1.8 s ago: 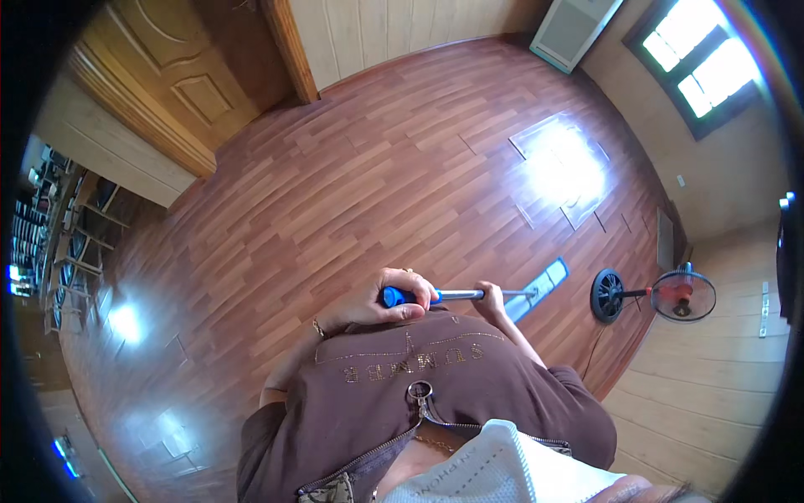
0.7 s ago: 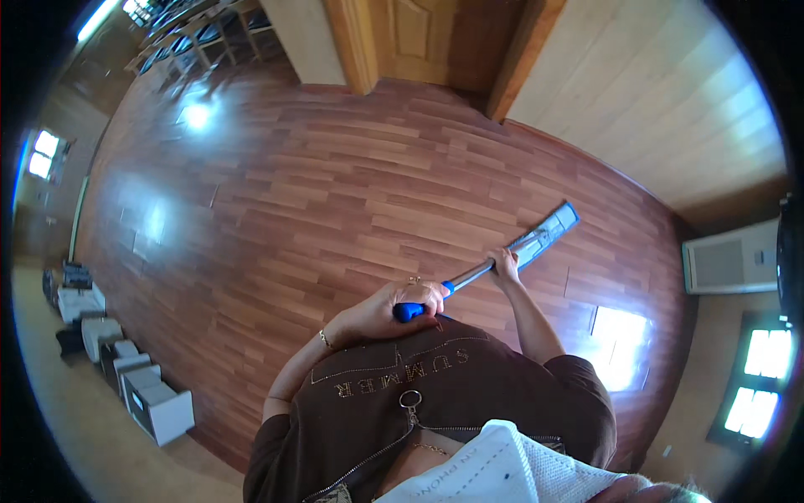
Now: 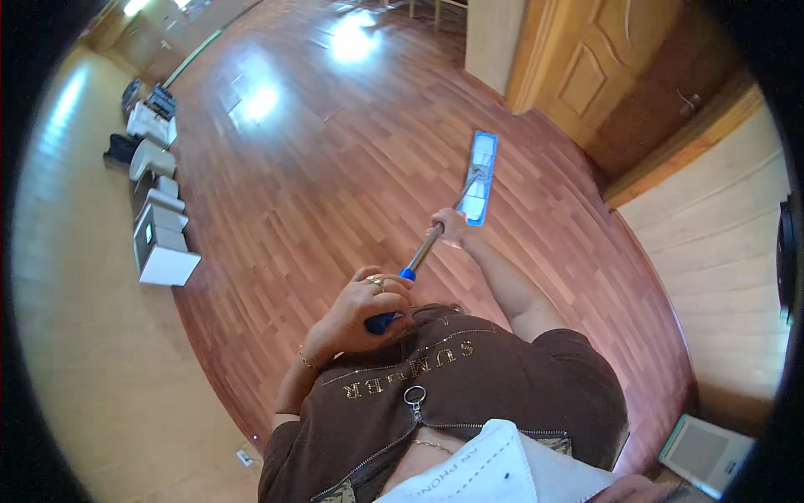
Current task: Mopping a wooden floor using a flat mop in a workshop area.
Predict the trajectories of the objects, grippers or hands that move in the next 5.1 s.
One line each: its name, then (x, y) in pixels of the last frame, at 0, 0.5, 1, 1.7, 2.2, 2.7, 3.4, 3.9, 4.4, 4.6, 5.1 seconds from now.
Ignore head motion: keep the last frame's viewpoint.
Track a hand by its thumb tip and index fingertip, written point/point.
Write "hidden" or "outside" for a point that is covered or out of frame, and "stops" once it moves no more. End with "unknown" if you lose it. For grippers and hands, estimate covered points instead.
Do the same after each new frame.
blue flat mop with metal handle: (430, 241) (352, 256) (376, 311) (492, 270) (500, 305) (438, 267) (411, 164) (355, 175) (306, 255) (296, 287) (324, 269)
left hand: (408, 323)/(404, 314) (396, 411)/(359, 399) (403, 457)/(364, 428) (454, 326)/(452, 306) (448, 304)/(453, 298) (362, 268)/(361, 262) (374, 182)/(370, 177) (347, 205)/(342, 198) (312, 311)/(300, 309) (288, 354)/(275, 351) (300, 333)/(292, 331)
right hand: (428, 233)/(435, 229) (357, 291)/(358, 285) (384, 300)/(382, 297) (499, 264)/(507, 261) (507, 304)/(513, 303) (457, 282)/(465, 269) (417, 176)/(429, 174) (366, 186)/(363, 183) (322, 264)/(317, 258) (319, 291)/(313, 285) (346, 267)/(344, 260)

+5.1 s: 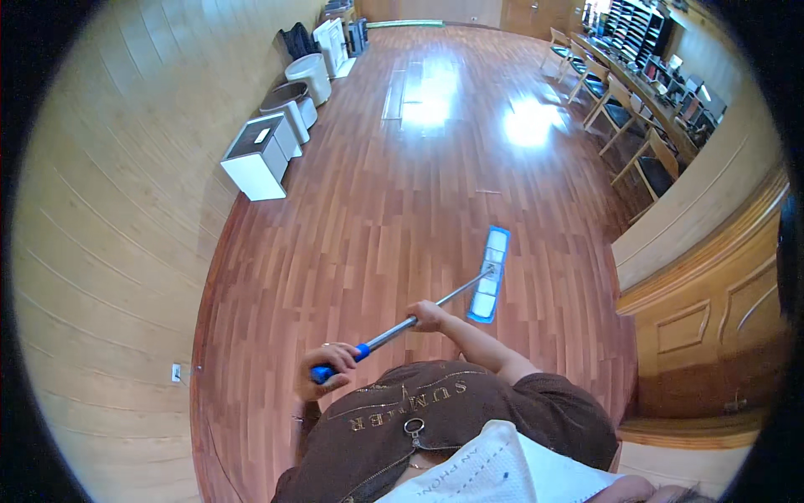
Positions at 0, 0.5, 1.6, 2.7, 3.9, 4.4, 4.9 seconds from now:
blue flat mop with metal handle: (400, 328) (470, 352) (454, 472) (371, 362) (394, 398) (384, 488) outside
left hand: (353, 381)/(346, 372) (419, 374)/(420, 367) (438, 464)/(441, 460) (270, 367)/(272, 353) (246, 378)/(273, 361) (301, 461)/(316, 463) (307, 481)/(317, 483)
right hand: (408, 329)/(411, 322) (476, 352)/(481, 347) (451, 468)/(458, 470) (388, 364)/(394, 358) (405, 371)/(409, 381) (399, 470)/(403, 472) (360, 489)/(363, 491)

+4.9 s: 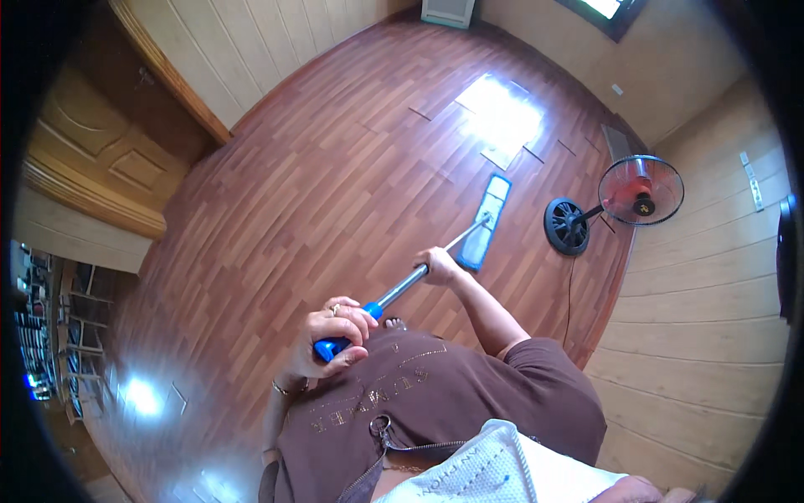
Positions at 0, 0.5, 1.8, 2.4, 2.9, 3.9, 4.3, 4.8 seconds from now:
blue flat mop with metal handle: (412, 278) (355, 326) (348, 348) (361, 353) (326, 390) (384, 468) (348, 435) (351, 358)
left hand: (368, 357)/(357, 350) (310, 424)/(299, 418) (355, 322)/(349, 318) (362, 321)/(357, 329) (330, 352)/(332, 363) (387, 449)/(395, 451) (357, 411)/(356, 414) (359, 324)/(353, 334)
right hand: (421, 275)/(418, 271) (375, 308)/(370, 305) (388, 457)/(383, 446) (440, 441)/(438, 404) (400, 424)/(379, 395) (360, 463)/(355, 468) (356, 422)/(340, 427) (462, 413)/(443, 388)

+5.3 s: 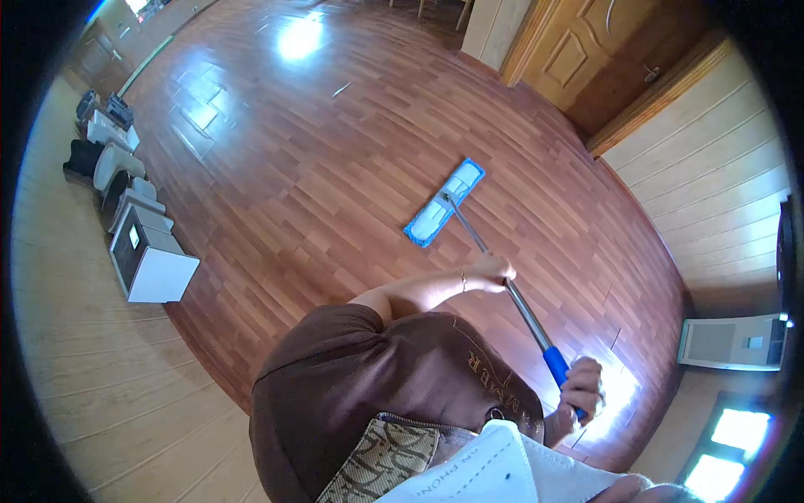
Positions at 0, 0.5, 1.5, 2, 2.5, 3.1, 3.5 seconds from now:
blue flat mop with metal handle: (515, 296) (424, 235) (331, 356) (354, 409) (373, 409) (376, 352) (312, 348)
left hand: (502, 284)/(500, 282) (421, 225)/(419, 223) (326, 332)/(322, 340) (352, 389)/(353, 395) (370, 379)/(366, 384) (379, 325)/(377, 325) (319, 327)/(318, 326)
right hand: (560, 414)/(566, 394) (468, 309)/(469, 306) (412, 381)/(413, 380) (411, 395)/(414, 390) (473, 433)/(468, 421) (492, 457)/(487, 422) (390, 434)/(385, 407)

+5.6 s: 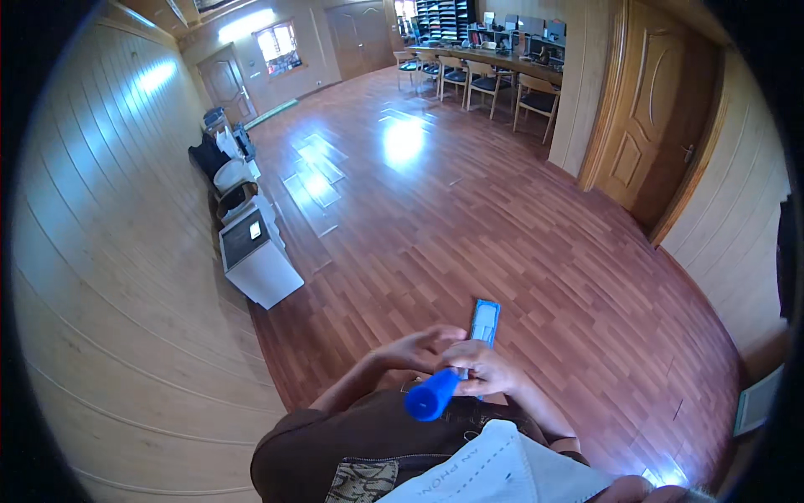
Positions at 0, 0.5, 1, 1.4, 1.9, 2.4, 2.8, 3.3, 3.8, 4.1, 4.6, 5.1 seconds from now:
blue flat mop with metal handle: (460, 371) (407, 362) (443, 352) (499, 382) (491, 448) (475, 458) (517, 448) (525, 379) (421, 353) (400, 363) (452, 385) (520, 418)
left hand: (429, 368)/(438, 337) (347, 402)/(346, 374) (304, 379)/(320, 341) (397, 340)/(419, 320) (452, 388)/(472, 378) (465, 412)/(475, 402) (482, 422)/(491, 411) (484, 399)/(485, 386) (388, 401)/(373, 390) (383, 446)/(356, 415) (386, 458)/(382, 420) (477, 429)/(484, 417)
right hand: (444, 401)/(444, 379) (413, 376)/(417, 370) (431, 360)/(432, 354) (489, 390)/(495, 390) (486, 455)/(488, 461) (468, 471)/(468, 473) (516, 461)/(519, 459) (522, 379)/(530, 380) (424, 352)/(428, 350) (397, 363)/(402, 361) (457, 382)/(464, 380) (522, 416)/(529, 414)

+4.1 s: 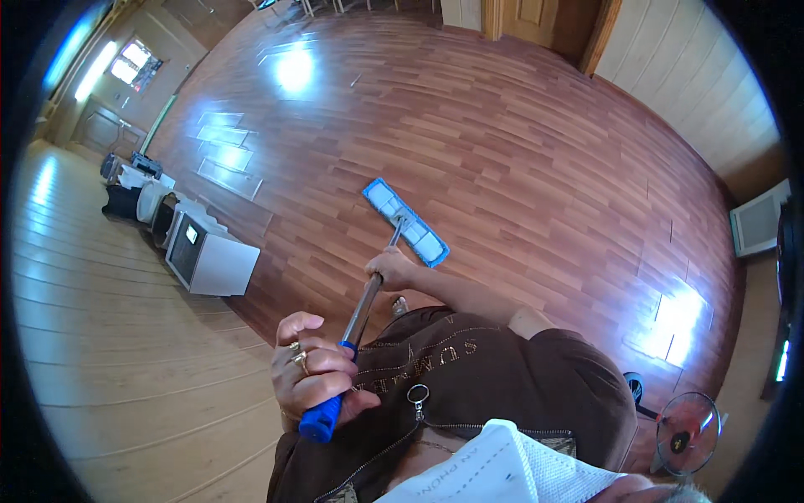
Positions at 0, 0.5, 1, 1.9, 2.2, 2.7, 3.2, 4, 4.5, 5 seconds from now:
blue flat mop with metal handle: (371, 292) (431, 290) (517, 291) (386, 246) (326, 267) (298, 300) (313, 245) (428, 212) (422, 190) (382, 118)
left hand: (386, 402)/(344, 385) (396, 412)/(371, 377) (474, 331)/(475, 316) (358, 314)/(334, 301) (331, 341)/(307, 331) (301, 343)/(279, 340) (304, 293)/(283, 282) (353, 228)/(358, 211) (356, 202)/(359, 181) (400, 161)/(384, 151)
right hand: (374, 286)/(377, 281) (439, 277)/(445, 272) (519, 283)/(525, 278) (402, 246)/(399, 239) (347, 274)/(345, 271) (324, 297)/(321, 298) (336, 246)/(335, 244) (452, 223)/(459, 219) (437, 204)/(445, 203) (412, 170)/(388, 141)

